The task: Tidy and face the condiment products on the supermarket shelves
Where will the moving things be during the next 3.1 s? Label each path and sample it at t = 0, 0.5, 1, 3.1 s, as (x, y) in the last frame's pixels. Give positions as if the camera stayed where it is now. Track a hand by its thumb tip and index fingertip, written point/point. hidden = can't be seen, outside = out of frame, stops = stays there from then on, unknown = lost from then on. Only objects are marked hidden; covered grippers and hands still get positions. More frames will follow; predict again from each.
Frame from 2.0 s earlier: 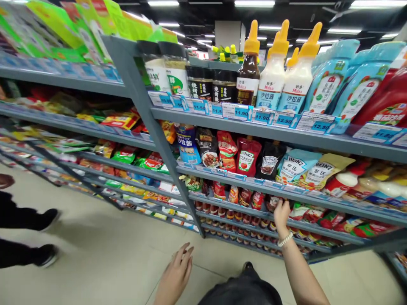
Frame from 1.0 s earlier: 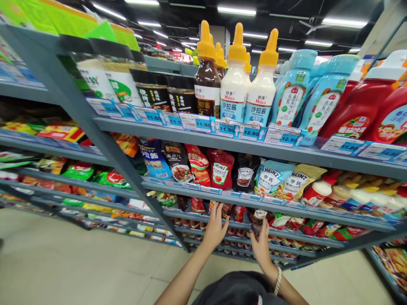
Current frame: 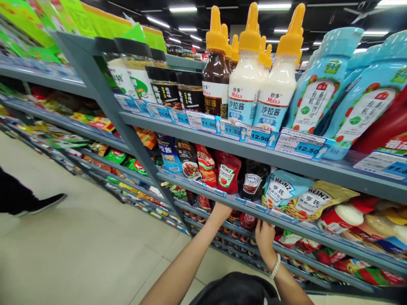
left hand: (230, 202)/(235, 200) (206, 217)/(203, 203) (208, 206)/(201, 195) (180, 187)/(184, 186)
right hand: (260, 218)/(257, 220) (261, 227)/(265, 227) (222, 219)/(226, 207) (185, 186)/(190, 191)

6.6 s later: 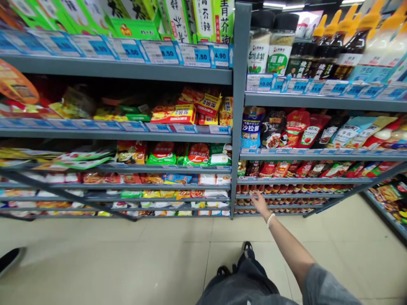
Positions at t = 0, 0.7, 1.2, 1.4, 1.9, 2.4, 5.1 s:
yellow and red curry box: (209, 103) (209, 103) (209, 103) (209, 103) (209, 103) (209, 103) (213, 112)
right hand: (251, 196)/(252, 191) (217, 171)/(212, 165) (184, 189)/(184, 175) (177, 187)/(182, 174) (182, 185)/(186, 175) (184, 184)/(187, 175) (208, 112)/(212, 101)

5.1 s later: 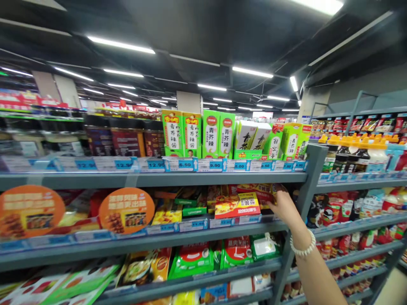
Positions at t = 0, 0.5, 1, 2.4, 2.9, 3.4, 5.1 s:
yellow and red curry box: (265, 197) (265, 195) (282, 219) (262, 212) (267, 201) stops
yellow and red curry box: (237, 208) (237, 208) (237, 208) (225, 197) (228, 196) (228, 196) (220, 190)
right hand: (269, 200)/(269, 188) (267, 201)/(275, 187) (275, 225)/(303, 214) (261, 219)/(270, 214) (280, 224)/(290, 221) (270, 219)/(270, 207) (266, 216)/(267, 207)

